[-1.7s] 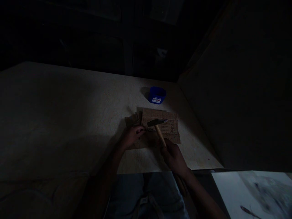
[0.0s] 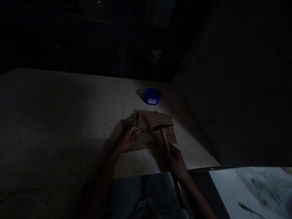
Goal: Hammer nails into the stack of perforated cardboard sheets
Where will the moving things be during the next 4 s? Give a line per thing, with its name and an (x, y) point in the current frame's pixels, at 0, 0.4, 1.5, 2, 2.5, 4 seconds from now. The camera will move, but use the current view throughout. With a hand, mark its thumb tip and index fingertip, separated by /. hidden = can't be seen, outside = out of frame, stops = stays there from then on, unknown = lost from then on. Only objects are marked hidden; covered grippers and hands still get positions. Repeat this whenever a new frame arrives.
hammer with wooden handle: (167, 145) (167, 145) (172, 147) (169, 144) (160, 146) (169, 144)
left hand: (138, 131)/(139, 132) (124, 124)/(123, 124) (149, 135)/(149, 128) (147, 133)/(147, 133) (145, 134)/(144, 135) (148, 134)/(149, 132)
right hand: (164, 150)/(161, 150) (164, 150)/(161, 150) (169, 151)/(165, 150) (166, 148)/(163, 149) (160, 153)/(155, 153) (166, 148)/(163, 149)

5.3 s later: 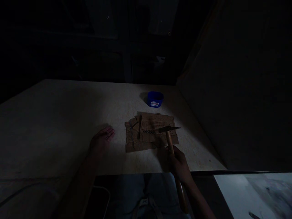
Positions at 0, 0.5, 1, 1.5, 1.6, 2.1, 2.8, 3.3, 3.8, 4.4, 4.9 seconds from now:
hammer with wooden handle: (171, 148) (173, 152) (173, 156) (173, 155) (174, 155) (171, 150) (169, 148) (169, 147) (169, 147) (168, 144) (158, 143)
left hand: (108, 133)/(108, 128) (73, 147)/(77, 141) (41, 137)/(42, 136) (127, 138)/(127, 136) (134, 136)/(134, 133) (142, 130)/(143, 128) (142, 131)/(144, 129) (141, 131)/(143, 129) (142, 132)/(144, 131) (140, 132)/(143, 131) (141, 133)/(141, 124)
right hand: (168, 152)/(166, 152) (168, 156)/(167, 156) (169, 158)/(168, 159) (169, 158)/(168, 158) (170, 157)/(168, 158) (167, 152)/(166, 153) (166, 149)/(163, 150) (166, 149)/(163, 149) (165, 146)/(163, 147) (165, 145)/(163, 148) (156, 149)/(155, 152)

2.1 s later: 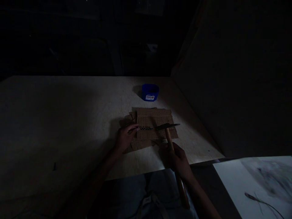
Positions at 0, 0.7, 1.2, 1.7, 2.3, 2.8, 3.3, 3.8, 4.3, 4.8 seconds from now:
hammer with wooden handle: (171, 146) (169, 144) (169, 143) (169, 143) (168, 140) (157, 141) (150, 142) (150, 141) (162, 138) (162, 141)
left hand: (138, 128)/(139, 126) (138, 129)/(141, 127) (137, 129)/(140, 126) (138, 130)/(141, 129) (137, 129)/(140, 128) (138, 131)/(137, 121) (137, 132)/(138, 122) (137, 132)/(137, 123) (138, 130)/(138, 123) (142, 131)/(140, 119)
right hand: (168, 149)/(166, 149) (166, 146)/(163, 146) (166, 146)/(163, 145) (165, 143)/(162, 144) (165, 142)/(163, 144) (156, 148)/(155, 151) (150, 149)/(147, 150) (149, 149)/(146, 150) (158, 142)/(156, 142) (158, 144)/(156, 145)

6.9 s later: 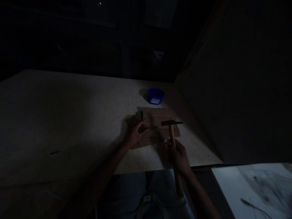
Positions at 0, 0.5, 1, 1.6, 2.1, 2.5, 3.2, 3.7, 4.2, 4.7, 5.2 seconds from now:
hammer with wooden handle: (173, 141) (175, 146) (177, 145) (158, 141) (173, 140) (177, 142) (171, 140) (164, 141) (168, 140) (165, 141) (174, 142)
right hand: (168, 145)/(167, 144) (171, 150)/(169, 148) (174, 147)/(171, 147) (158, 147)/(155, 145) (169, 144)/(167, 143) (173, 144)/(170, 144) (169, 145)/(164, 143) (162, 147)/(158, 145) (167, 147)/(164, 147) (164, 147)/(160, 146) (172, 148)/(169, 148)

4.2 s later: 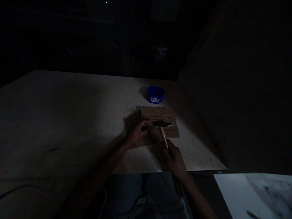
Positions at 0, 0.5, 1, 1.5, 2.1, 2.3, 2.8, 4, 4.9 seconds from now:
hammer with wooden handle: (165, 142) (162, 142) (172, 144) (169, 141) (167, 141) (164, 141) (163, 141) (175, 141) (182, 146)
right hand: (163, 149)/(161, 149) (160, 149)/(156, 147) (169, 150)/(166, 150) (167, 147)/(163, 146) (165, 148)/(162, 148) (163, 146)/(160, 146) (162, 147)/(159, 148) (170, 140)/(170, 143) (178, 145)/(176, 144)

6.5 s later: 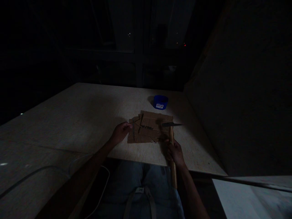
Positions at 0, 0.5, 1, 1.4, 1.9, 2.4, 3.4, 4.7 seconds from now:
hammer with wooden handle: (172, 142) (170, 141) (164, 125) (162, 126) (162, 126) (162, 126) (165, 125) (166, 125)
small dark nail: (131, 125) (141, 124) hidden hidden hidden hidden hidden hidden
left hand: (131, 126)/(132, 128) (141, 124)/(140, 124) (142, 120)/(143, 118) (149, 130)/(149, 122) (149, 130)/(151, 126) (150, 130)/(152, 128) (135, 124)/(139, 120) (147, 124)/(148, 124)
right hand: (167, 142)/(167, 142) (165, 141)/(166, 142) (156, 127)/(161, 127) (154, 128)/(159, 126) (153, 128)/(159, 125) (152, 127)/(160, 126) (159, 121)/(161, 125) (159, 122)/(162, 125)

